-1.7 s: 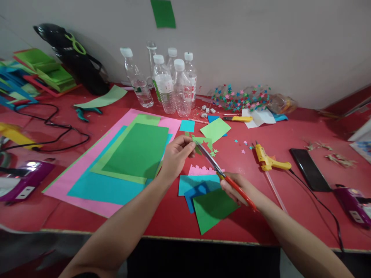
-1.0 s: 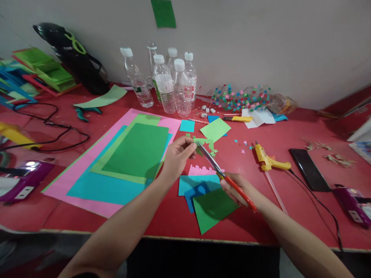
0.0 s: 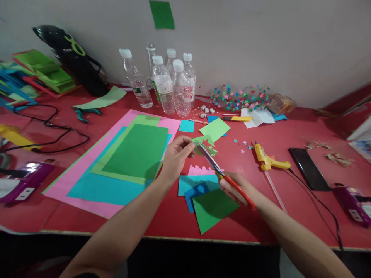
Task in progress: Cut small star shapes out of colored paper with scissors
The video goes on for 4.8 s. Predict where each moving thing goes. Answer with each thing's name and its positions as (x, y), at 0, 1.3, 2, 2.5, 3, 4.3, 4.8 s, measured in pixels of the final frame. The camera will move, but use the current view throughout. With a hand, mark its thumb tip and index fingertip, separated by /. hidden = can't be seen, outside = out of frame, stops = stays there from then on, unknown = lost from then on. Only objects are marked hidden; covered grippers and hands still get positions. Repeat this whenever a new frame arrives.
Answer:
light green paper with star cutouts: (203, 141) (203, 140) (200, 142) (192, 134) stops

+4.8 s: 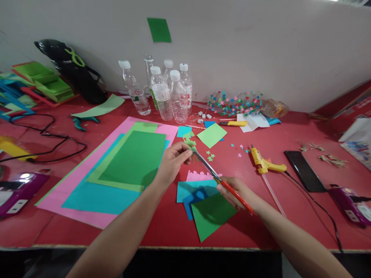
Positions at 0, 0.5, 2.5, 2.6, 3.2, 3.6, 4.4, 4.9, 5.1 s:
red-handled scissors: (219, 180) (219, 180) (217, 180) (217, 180) (235, 161) (237, 159) (233, 161) stops
light green paper with star cutouts: (190, 141) (192, 144) (198, 149) (198, 149) (201, 161) (201, 161) (201, 164) (209, 159) (226, 172)
left hand: (192, 150)/(190, 155) (192, 149)/(189, 152) (193, 151)/(191, 155) (193, 151)/(191, 155) (197, 152)/(195, 156) (210, 158)/(210, 161) (194, 163)/(193, 153) (201, 159)/(197, 151) (217, 172)/(213, 160)
right hand: (213, 186)/(226, 194) (213, 186)/(226, 194) (212, 186)/(221, 195) (211, 187)/(221, 195) (227, 162)/(231, 175) (229, 159)/(232, 171) (224, 162)/(231, 173) (225, 164)/(231, 175) (223, 169)/(229, 176)

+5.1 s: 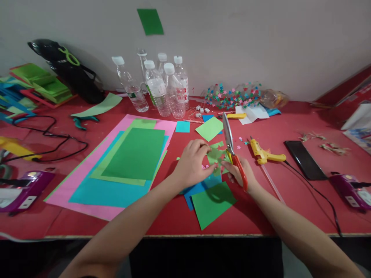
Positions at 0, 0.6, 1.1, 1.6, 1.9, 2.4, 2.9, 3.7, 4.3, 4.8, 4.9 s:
red-handled scissors: (233, 154) (235, 154) (236, 154) (227, 164) (222, 168) (219, 169) stops
light green paper with star cutouts: (215, 155) (214, 162) (210, 153) (178, 124) (180, 130) (179, 132) (179, 133) (177, 135) (184, 132) stops
left hand: (215, 164)/(211, 153) (214, 178)/(213, 174) (209, 161)/(206, 162) (185, 137)/(183, 137) (191, 141)/(188, 142) (193, 144)/(191, 147) (192, 144)/(190, 147) stops
right hand: (221, 161)/(227, 168) (221, 165)/(225, 168) (224, 161)/(230, 172) (218, 175)/(225, 174) (214, 179)/(225, 180) (214, 175)/(225, 182) stops

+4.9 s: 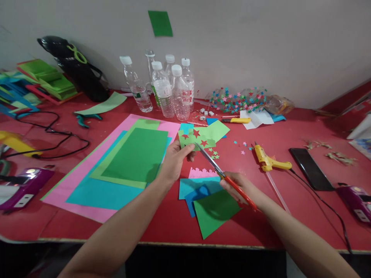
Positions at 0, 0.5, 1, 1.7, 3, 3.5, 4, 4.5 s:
right hand: (216, 181)/(229, 188) (217, 181)/(228, 188) (215, 181)/(224, 189) (213, 182)/(221, 191) (216, 179)/(227, 187) stops

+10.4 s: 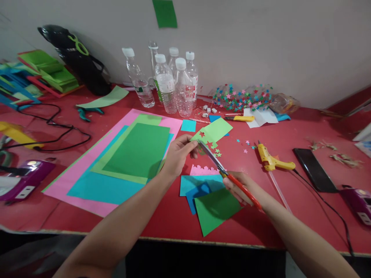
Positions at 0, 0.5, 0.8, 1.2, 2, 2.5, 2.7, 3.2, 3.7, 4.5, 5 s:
light green paper with star cutouts: (205, 138) (205, 139) (205, 141) (205, 141) (207, 142) (205, 139) (204, 140) (206, 140) (207, 140) (202, 139) (195, 133)

